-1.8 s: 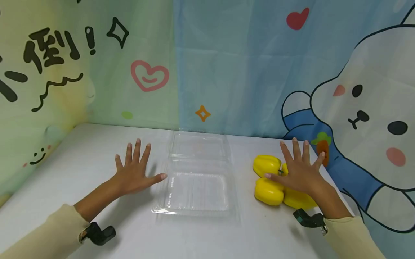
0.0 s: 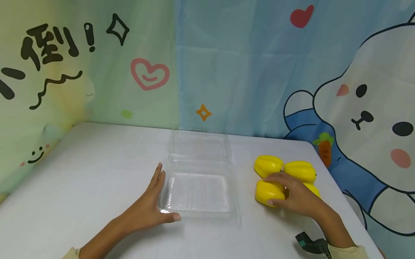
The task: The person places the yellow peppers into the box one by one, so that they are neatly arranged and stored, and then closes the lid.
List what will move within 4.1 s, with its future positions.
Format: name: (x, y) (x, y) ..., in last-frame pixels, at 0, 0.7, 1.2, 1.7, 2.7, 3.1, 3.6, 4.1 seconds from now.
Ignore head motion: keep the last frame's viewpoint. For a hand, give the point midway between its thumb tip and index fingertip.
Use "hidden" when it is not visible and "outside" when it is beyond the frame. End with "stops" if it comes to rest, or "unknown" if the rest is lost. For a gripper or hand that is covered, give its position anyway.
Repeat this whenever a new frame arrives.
yellow bell pepper: (270, 193) (268, 193) (266, 191) (265, 185) (244, 186) (233, 191) (223, 195) (221, 196)
right hand: (268, 189) (266, 189) (265, 187) (265, 181) (247, 182) (236, 188) (225, 192) (222, 194)

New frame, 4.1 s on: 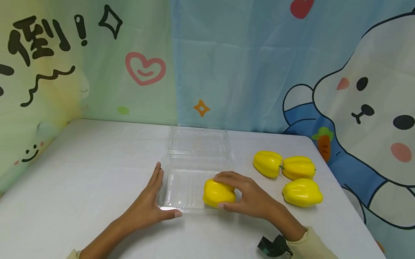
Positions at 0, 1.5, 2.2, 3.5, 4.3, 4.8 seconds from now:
right hand: (220, 191) (218, 191) (220, 187) (290, 155) (313, 156) (307, 160)

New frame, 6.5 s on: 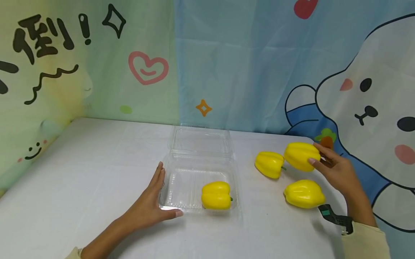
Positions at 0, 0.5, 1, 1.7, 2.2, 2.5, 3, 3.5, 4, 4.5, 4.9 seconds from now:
yellow bell pepper: (302, 157) (296, 153) (278, 151) (252, 154) (238, 158) (231, 163) (223, 164) (216, 166) stops
right hand: (314, 150) (308, 146) (290, 145) (264, 148) (251, 153) (243, 156) (233, 158) (226, 162) stops

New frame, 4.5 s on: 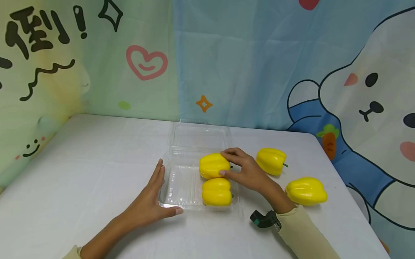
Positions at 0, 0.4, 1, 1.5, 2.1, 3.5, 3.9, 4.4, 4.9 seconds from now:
right hand: (225, 161) (225, 162) (225, 163) (226, 162) (237, 154) (273, 142) (276, 147) (275, 154) (274, 151)

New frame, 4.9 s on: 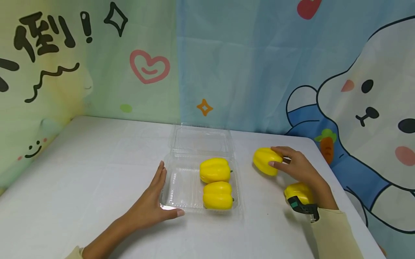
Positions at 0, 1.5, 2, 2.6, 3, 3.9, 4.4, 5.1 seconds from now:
yellow bell pepper: (267, 161) (249, 156) (237, 158) (225, 159) (213, 163) (191, 177) (185, 186) (184, 192)
right hand: (273, 154) (256, 151) (246, 153) (234, 154) (223, 158) (200, 172) (194, 182) (192, 189)

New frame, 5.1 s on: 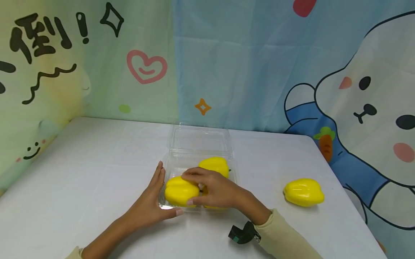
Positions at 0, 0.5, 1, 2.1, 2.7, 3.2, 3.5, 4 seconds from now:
right hand: (190, 188) (190, 188) (192, 187) (192, 185) (212, 176) (237, 175) (251, 176) (278, 178)

